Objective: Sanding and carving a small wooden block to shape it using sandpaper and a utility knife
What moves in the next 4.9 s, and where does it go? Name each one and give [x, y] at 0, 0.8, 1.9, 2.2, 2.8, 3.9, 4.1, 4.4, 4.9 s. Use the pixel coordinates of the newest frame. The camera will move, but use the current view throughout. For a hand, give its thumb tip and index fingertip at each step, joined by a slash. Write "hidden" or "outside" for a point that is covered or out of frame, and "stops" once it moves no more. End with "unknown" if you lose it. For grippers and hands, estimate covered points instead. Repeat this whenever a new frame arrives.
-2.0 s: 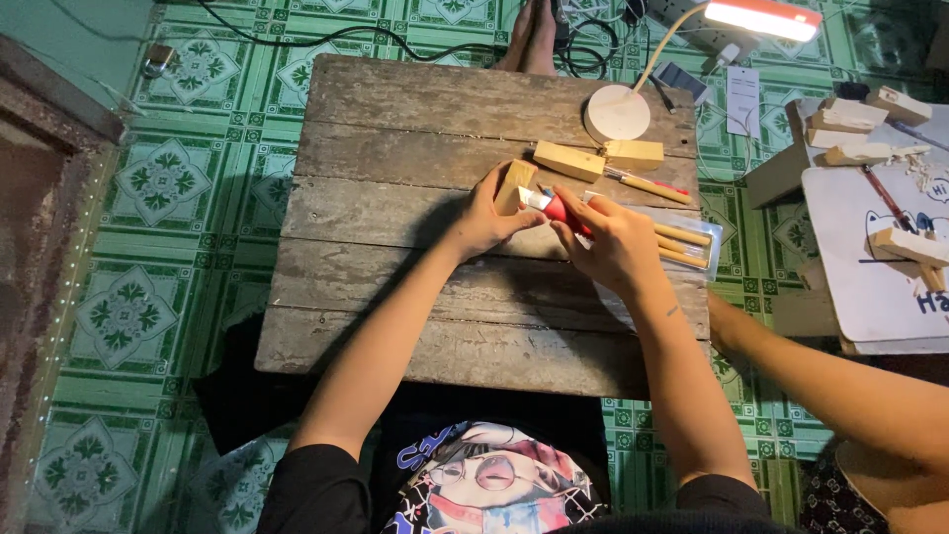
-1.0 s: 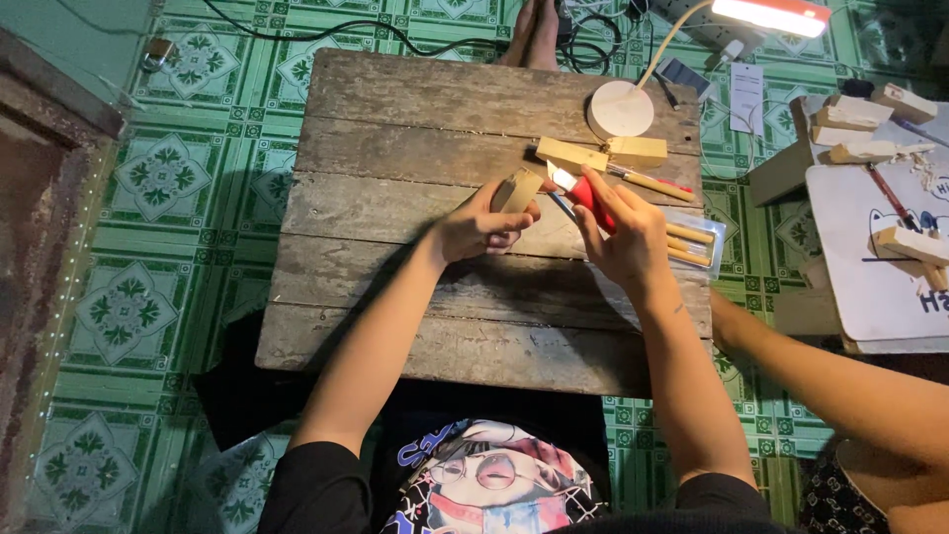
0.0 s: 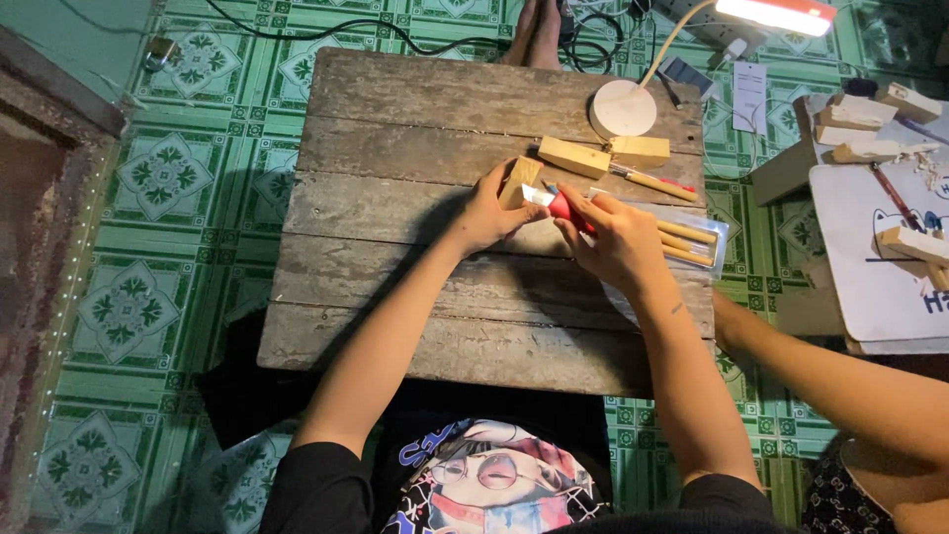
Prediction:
red-handled utility knife: [560, 206] [560, 205] [568, 196] [557, 208] [557, 204] [556, 206] [557, 207] [557, 205] [569, 187]
left hand: [550, 208]/[534, 165] [552, 205]/[523, 171] [544, 205]/[522, 170] [545, 204]/[528, 172] [553, 198]/[517, 174] [535, 207]/[511, 158] [537, 208]/[513, 160] [543, 202]/[523, 165] [546, 191]/[518, 173]
right hand: [564, 225]/[556, 190] [563, 224]/[558, 189] [567, 213]/[570, 177] [557, 225]/[555, 191] [557, 220]/[555, 186] [558, 224]/[555, 191] [558, 225]/[554, 192] [558, 221]/[555, 189] [570, 202]/[572, 167]

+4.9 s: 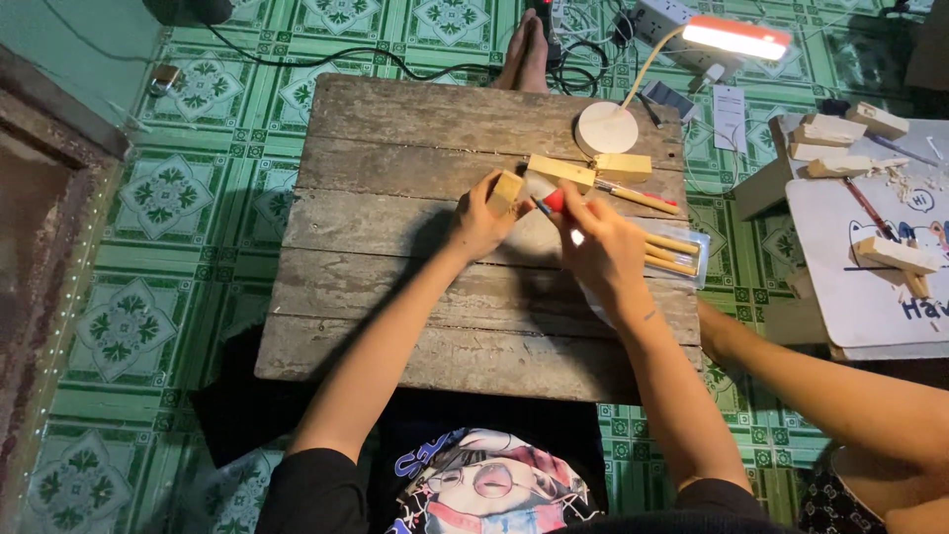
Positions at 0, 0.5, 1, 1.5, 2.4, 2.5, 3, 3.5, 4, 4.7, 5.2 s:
right hand: [558, 215]/[559, 181] [548, 231]/[547, 200] [546, 229]/[542, 200] [555, 223]/[558, 188] [547, 231]/[546, 200] [547, 230]/[546, 198] [549, 234]/[547, 203] [549, 231]/[546, 202] [560, 218]/[565, 184] [546, 231]/[545, 199] [566, 206]/[572, 175]

